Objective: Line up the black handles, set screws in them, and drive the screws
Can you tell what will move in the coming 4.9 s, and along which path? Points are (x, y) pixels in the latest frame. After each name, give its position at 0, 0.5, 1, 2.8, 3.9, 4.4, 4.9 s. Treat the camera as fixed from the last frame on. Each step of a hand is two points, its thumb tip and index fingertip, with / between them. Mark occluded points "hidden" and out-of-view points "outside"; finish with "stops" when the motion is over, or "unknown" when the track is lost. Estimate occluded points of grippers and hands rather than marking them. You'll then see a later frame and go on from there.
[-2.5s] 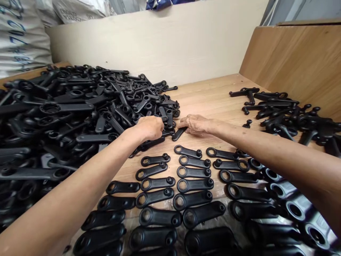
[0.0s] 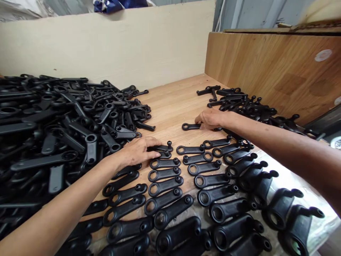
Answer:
black crank handle: (192, 127) (225, 125) (223, 124) (212, 133) (177, 136) stops
black crank handle: (159, 149) (183, 142) stops
black crank handle: hidden hidden hidden hidden (224, 93) (197, 109) (193, 116)
left hand: (159, 153)/(163, 146) (171, 133)/(168, 130) (223, 129)/(220, 125) (210, 134)/(206, 135) (175, 138)/(179, 136) (175, 122)/(176, 121) (191, 120)/(190, 116)
right hand: (205, 129)/(198, 127) (232, 118)/(224, 120) (248, 134)/(242, 130) (237, 133)/(236, 132) (223, 108)/(221, 108) (196, 102)/(193, 98) (203, 124)/(205, 119)

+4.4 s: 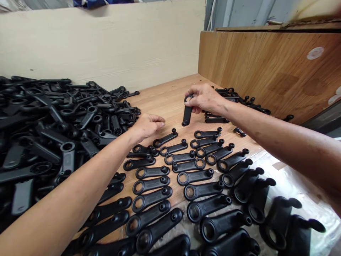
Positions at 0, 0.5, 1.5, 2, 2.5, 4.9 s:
black crank handle: (188, 112) (184, 118) (163, 133) (150, 142) (147, 142) hidden
black crank handle: hidden hidden (196, 127) (189, 127) (196, 132) hidden
left hand: (165, 126)/(166, 125) (183, 122)/(182, 118) unknown
right hand: (186, 104)/(184, 100) (195, 127)/(197, 122) (204, 126)/(199, 126) (186, 130)/(191, 129) (205, 130)/(203, 134) unknown

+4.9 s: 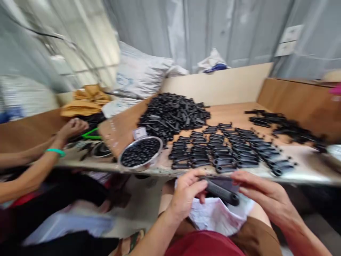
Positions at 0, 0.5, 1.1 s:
black crank handle: (219, 192) (257, 197) (317, 175)
left hand: (212, 184)/(210, 178) (254, 190)/(251, 187) (286, 173)/(290, 168)

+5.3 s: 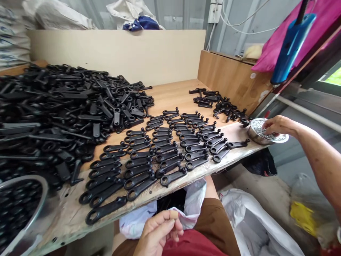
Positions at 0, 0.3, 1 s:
handful of small silver screws: hidden (269, 128) (205, 197)
left hand: (175, 218)/(178, 222) (201, 198)/(205, 202) (203, 170)/(213, 173)
right hand: (266, 132)/(263, 132) (267, 127)/(266, 125) (217, 198)/(212, 205)

